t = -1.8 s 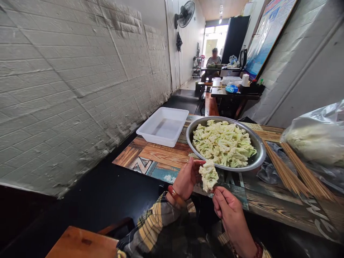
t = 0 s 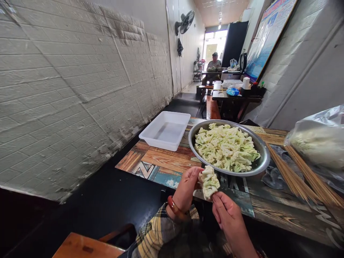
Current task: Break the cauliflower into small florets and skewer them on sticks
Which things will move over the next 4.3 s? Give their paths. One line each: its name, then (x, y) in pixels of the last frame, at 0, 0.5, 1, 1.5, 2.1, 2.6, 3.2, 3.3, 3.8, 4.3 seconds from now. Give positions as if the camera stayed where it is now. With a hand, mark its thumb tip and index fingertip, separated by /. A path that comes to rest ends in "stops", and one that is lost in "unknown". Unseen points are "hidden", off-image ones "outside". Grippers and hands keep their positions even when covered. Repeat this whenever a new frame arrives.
skewer of cauliflower florets: (209, 183) (203, 179) (189, 141) (166, 131) (148, 148) (145, 146) (149, 142) stops
white plastic tray: (166, 130) (166, 130) (166, 130) (163, 139) (163, 144) (162, 143) (159, 136) stops
left hand: (198, 168)/(205, 173) (194, 172)/(196, 170) (172, 147)/(172, 139) (163, 160)/(162, 162) (155, 166)/(156, 164) (154, 165)/(156, 163) (183, 164)/(184, 154) (194, 168)/(196, 159) (229, 185)/(235, 179) (228, 191)/(231, 189)
right hand: (212, 195)/(211, 205) (215, 198)/(210, 191) (204, 144)/(201, 147) (175, 127)/(175, 131) (153, 144)/(153, 141) (152, 139)/(151, 137) (205, 153)/(199, 149) (233, 161)/(225, 156) (293, 181)/(293, 184) unknown

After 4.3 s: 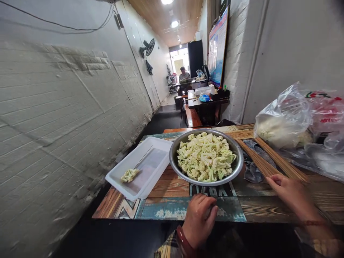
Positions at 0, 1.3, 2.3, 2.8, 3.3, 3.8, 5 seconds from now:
thin bamboo skewer: hidden (217, 209) (237, 196) (228, 197) (215, 192) (214, 193) (203, 200)
long-stemmed cauliflower floret: hidden hidden hidden (210, 180) (200, 184) (200, 185) (192, 188)
left hand: (215, 208)/(218, 205) (207, 205)/(207, 211) (214, 167)/(216, 165) (206, 185)/(207, 186) (201, 187)/(199, 180) (202, 192)/(200, 177) (194, 191)/(191, 184)

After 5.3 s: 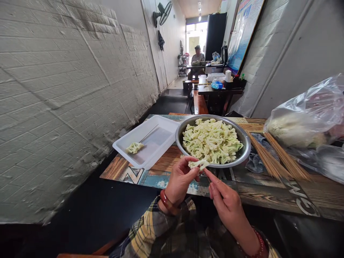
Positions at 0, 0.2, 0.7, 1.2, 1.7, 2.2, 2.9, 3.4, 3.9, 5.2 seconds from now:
thin bamboo skewer: (207, 176) (208, 176) (209, 177) (208, 178) (210, 179) (209, 180) (208, 180) (209, 179) (205, 182) (236, 177)
long-stemmed cauliflower floret: (199, 164) (200, 165) (201, 166) (201, 168) (204, 169) (202, 172) (201, 172) (205, 171) (200, 173) (233, 171)
left hand: (201, 167)/(198, 162) (202, 168)/(199, 162) (204, 169)/(200, 164) (206, 171)/(202, 167) (207, 170)/(203, 169) (206, 172)/(202, 172) (206, 173)/(202, 173) (203, 171)/(204, 163) (204, 169)/(201, 173) (228, 145)/(229, 145)
right hand: (212, 186)/(204, 171) (212, 187)/(204, 170) (212, 185)/(205, 171) (211, 184)/(205, 172) (213, 186)/(207, 174) (214, 187)/(206, 177) (211, 183)/(207, 182) (211, 179)/(207, 179) (209, 187)/(202, 185) (240, 178)/(231, 178)

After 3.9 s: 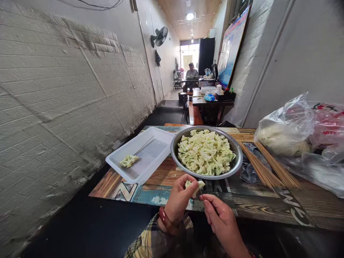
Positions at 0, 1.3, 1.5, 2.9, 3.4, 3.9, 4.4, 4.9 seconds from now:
thin bamboo skewer: (201, 196) (231, 189) (234, 190) (204, 196) (201, 196) (200, 198) stops
long-stemmed cauliflower floret: (196, 186) (227, 183) (231, 184) (201, 190) (197, 192) (197, 193) stops
small cauliflower floret: hidden hidden hidden (198, 172) (196, 174) (196, 175) (194, 176) (193, 179)
left hand: (199, 182)/(196, 187) (222, 157)/(222, 156) (229, 159)/(225, 157) (198, 175)/(196, 173) (195, 176)/(193, 175) (193, 177)/(194, 176) (191, 178)/(191, 177) (190, 180)/(191, 180)
right hand: (205, 201)/(198, 199) (235, 190)/(226, 190) (238, 191)/(229, 191) (207, 197)/(201, 196) (203, 199)/(198, 197) (202, 200)/(198, 199) (202, 202)/(198, 200) (201, 203)/(197, 201)

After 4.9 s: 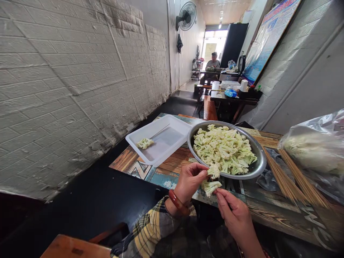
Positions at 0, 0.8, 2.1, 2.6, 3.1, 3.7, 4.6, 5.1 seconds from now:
thin bamboo skewer: (214, 192) (215, 192) (216, 192) (226, 191) (235, 188) (237, 189) (226, 194) (222, 195)
long-stemmed cauliflower floret: (211, 187) (210, 189) (212, 188) (220, 190) (230, 183) (231, 186) (221, 190) (217, 191)
small cauliflower floret: (213, 171) (216, 179) (220, 178) (230, 180) (237, 176) (238, 178) (227, 181) (223, 183)
curved cauliflower floret: hidden hidden hidden hidden hidden (223, 150) (223, 170) (208, 169)
left hand: (210, 172)/(210, 172) (212, 178)/(211, 178) (217, 178)/(215, 182) (225, 178)/(224, 177) (223, 147)/(226, 144) (227, 151)/(220, 149) (224, 176)/(216, 173) (214, 171)/(206, 154)
right hand: (218, 196)/(211, 193) (217, 194)/(211, 193) (221, 198)/(211, 194) (227, 194)/(223, 204) (237, 188)/(231, 195) (238, 190)/(231, 198) (225, 196)/(222, 206) (222, 198)/(216, 205)

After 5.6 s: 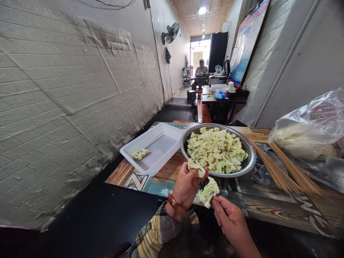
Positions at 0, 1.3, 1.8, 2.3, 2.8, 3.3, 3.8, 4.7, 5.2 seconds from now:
long-stemmed cauliflower floret: (207, 196) (211, 195) (212, 197) (212, 195) (211, 196) (211, 197) (215, 193) stops
small cauliflower floret: (212, 186) (217, 185) (217, 187) (217, 185) (216, 187) (215, 187) (220, 184) stops
curved cauliflower floret: (196, 168) (199, 170) (201, 173) (203, 178) (204, 182) (200, 180) (206, 176) stops
left hand: (201, 168)/(196, 165) (207, 174)/(198, 167) (209, 178)/(200, 169) (205, 176)/(199, 164) (207, 179)/(205, 183) (206, 182)/(200, 170) (206, 180)/(205, 171) (213, 178)/(213, 177) (214, 179)/(214, 178)
right hand: (212, 201)/(209, 209) (217, 201)/(213, 207) (218, 203)/(215, 214) (217, 201)/(212, 207) (218, 204)/(213, 208) (217, 205)/(212, 206) (221, 202)/(215, 201) (218, 201)/(214, 205) (219, 199)/(214, 203)

